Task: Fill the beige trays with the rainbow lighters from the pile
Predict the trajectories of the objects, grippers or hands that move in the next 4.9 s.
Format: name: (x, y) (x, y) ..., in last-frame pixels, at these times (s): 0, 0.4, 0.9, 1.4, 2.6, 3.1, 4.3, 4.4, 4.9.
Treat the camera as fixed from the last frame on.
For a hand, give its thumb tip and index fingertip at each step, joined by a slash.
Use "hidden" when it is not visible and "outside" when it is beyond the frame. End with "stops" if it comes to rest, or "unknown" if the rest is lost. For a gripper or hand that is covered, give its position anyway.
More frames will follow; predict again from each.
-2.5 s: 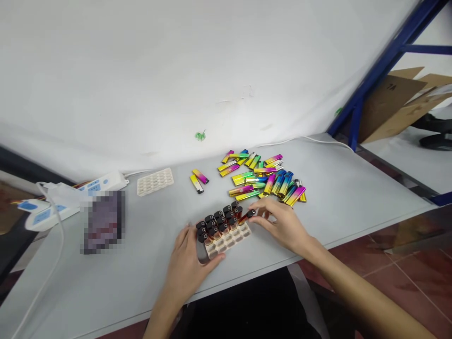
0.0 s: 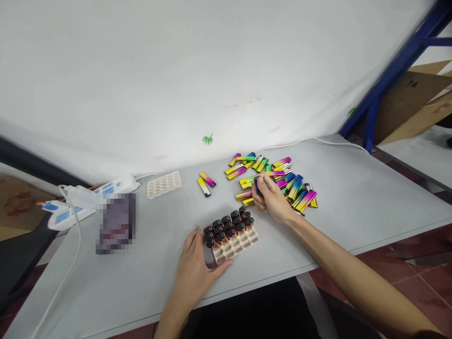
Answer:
blue rainbow lighter: (258, 187) (269, 193) (269, 194) (263, 191) (214, 253) stops
blue rainbow lighter: hidden hidden hidden hidden hidden hidden (266, 178) (265, 179) (255, 176)
right hand: (258, 177)/(256, 189) (264, 180)/(267, 203) (264, 179)/(267, 203) (263, 191)/(261, 198) (217, 258)/(216, 251) (222, 248)/(222, 244) (267, 186)/(268, 185) (266, 182)/(268, 183) (252, 169)/(253, 175)

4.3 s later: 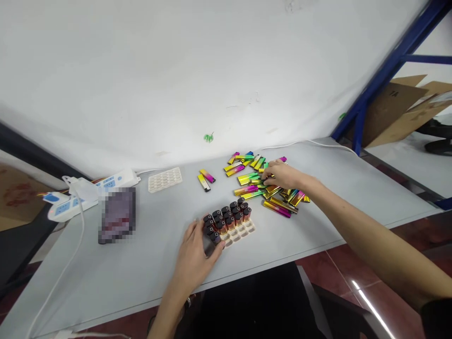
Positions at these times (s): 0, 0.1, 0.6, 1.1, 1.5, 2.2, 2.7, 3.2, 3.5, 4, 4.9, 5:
blue rainbow lighter: (263, 176) (262, 177) (254, 172) (258, 182) (260, 183) (256, 177) (264, 194) (230, 234) (224, 233) stops
blue rainbow lighter: hidden hidden hidden hidden hidden hidden hidden hidden hidden (294, 187) (255, 172) (255, 169)
right hand: (264, 182)/(265, 182) (263, 178)/(265, 180) (251, 164)/(252, 170) (255, 166)/(260, 189) (256, 167)/(261, 189) (260, 165)/(253, 181) (266, 196)/(272, 181) (230, 240)/(230, 233) (229, 238)/(226, 228) (285, 195)/(294, 177) (250, 170)/(254, 165) (251, 164)/(252, 166)

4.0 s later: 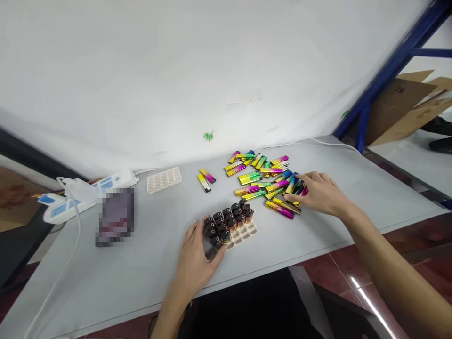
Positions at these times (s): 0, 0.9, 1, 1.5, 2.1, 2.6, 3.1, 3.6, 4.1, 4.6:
blue rainbow lighter: (296, 186) (257, 172) (257, 168) (265, 177) (268, 179) (262, 177) (263, 200) (235, 229) stops
blue rainbow lighter: hidden hidden hidden hidden hidden hidden hidden hidden (293, 178) (302, 159)
right hand: (287, 195)/(296, 177) (252, 170)/(256, 164) (253, 164)/(254, 165) (263, 164)/(267, 184) (265, 166)/(269, 187) (264, 165)/(259, 182) (268, 196)/(270, 186) (242, 235)/(237, 230) (288, 177)/(299, 180) (301, 152)/(300, 151)

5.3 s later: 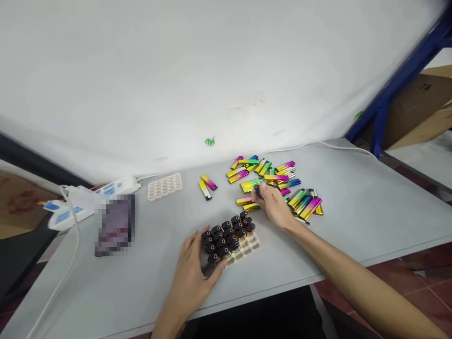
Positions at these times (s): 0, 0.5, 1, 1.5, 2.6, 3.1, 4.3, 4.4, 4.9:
blue rainbow lighter: (258, 191) (269, 192) (269, 194) (266, 207) (243, 247) stops
blue rainbow lighter: (292, 184) (292, 184) (292, 184) (292, 184) (292, 183) (311, 166) (262, 199) (262, 200) (256, 200)
right hand: (259, 184)/(259, 205) (267, 180)/(267, 202) (265, 180)/(265, 201) (263, 209)/(265, 204) (298, 180)/(294, 178) (304, 164)/(306, 165) (261, 182)/(262, 209) (260, 183)/(262, 209) (256, 199)/(254, 202)

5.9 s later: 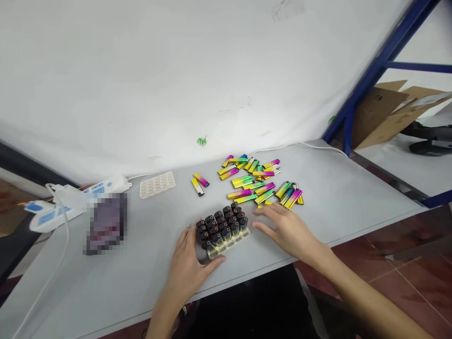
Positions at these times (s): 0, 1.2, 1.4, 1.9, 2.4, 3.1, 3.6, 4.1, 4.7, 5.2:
beige tray holding lighters: (225, 235) (222, 233) (220, 231) (214, 228) (217, 226) stops
pink rainbow lighter: hidden (270, 213) (271, 214) (274, 216) (257, 198) (260, 200) (255, 205) (233, 233) (205, 243) (206, 242)
left hand: (218, 251)/(198, 221) (215, 246)/(194, 222) (213, 245)/(193, 221) (209, 241)/(187, 222) (211, 241)/(190, 222) (211, 241)/(191, 222) (209, 243)/(190, 222) stops
right hand: (255, 222)/(255, 213) (270, 219)/(270, 211) (273, 223)/(271, 212) (277, 216)/(273, 213) (258, 184)/(251, 197) (257, 185)/(260, 207) (256, 192)/(251, 210) (227, 241)/(225, 233) (207, 251)/(204, 245) (230, 215)/(227, 212)

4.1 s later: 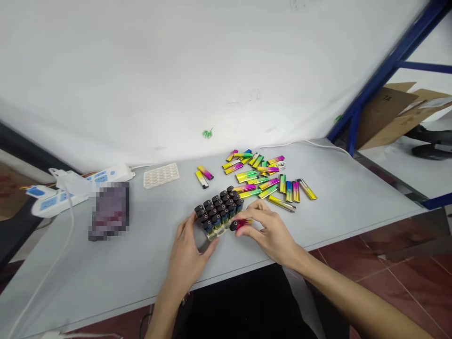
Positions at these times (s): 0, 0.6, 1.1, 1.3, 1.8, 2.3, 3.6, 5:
pink rainbow lighter: (240, 224) (211, 233) stops
pink rainbow lighter: (244, 188) (244, 188) (244, 188) (246, 188) (260, 179) (264, 184) (263, 188) (220, 224)
right hand: (235, 231)/(232, 223) (214, 240)/(210, 235) (237, 206)/(234, 203) (251, 186)/(249, 181) (261, 176)/(262, 176) (265, 173)/(259, 184) (264, 176)/(263, 199) (227, 228)/(221, 227)

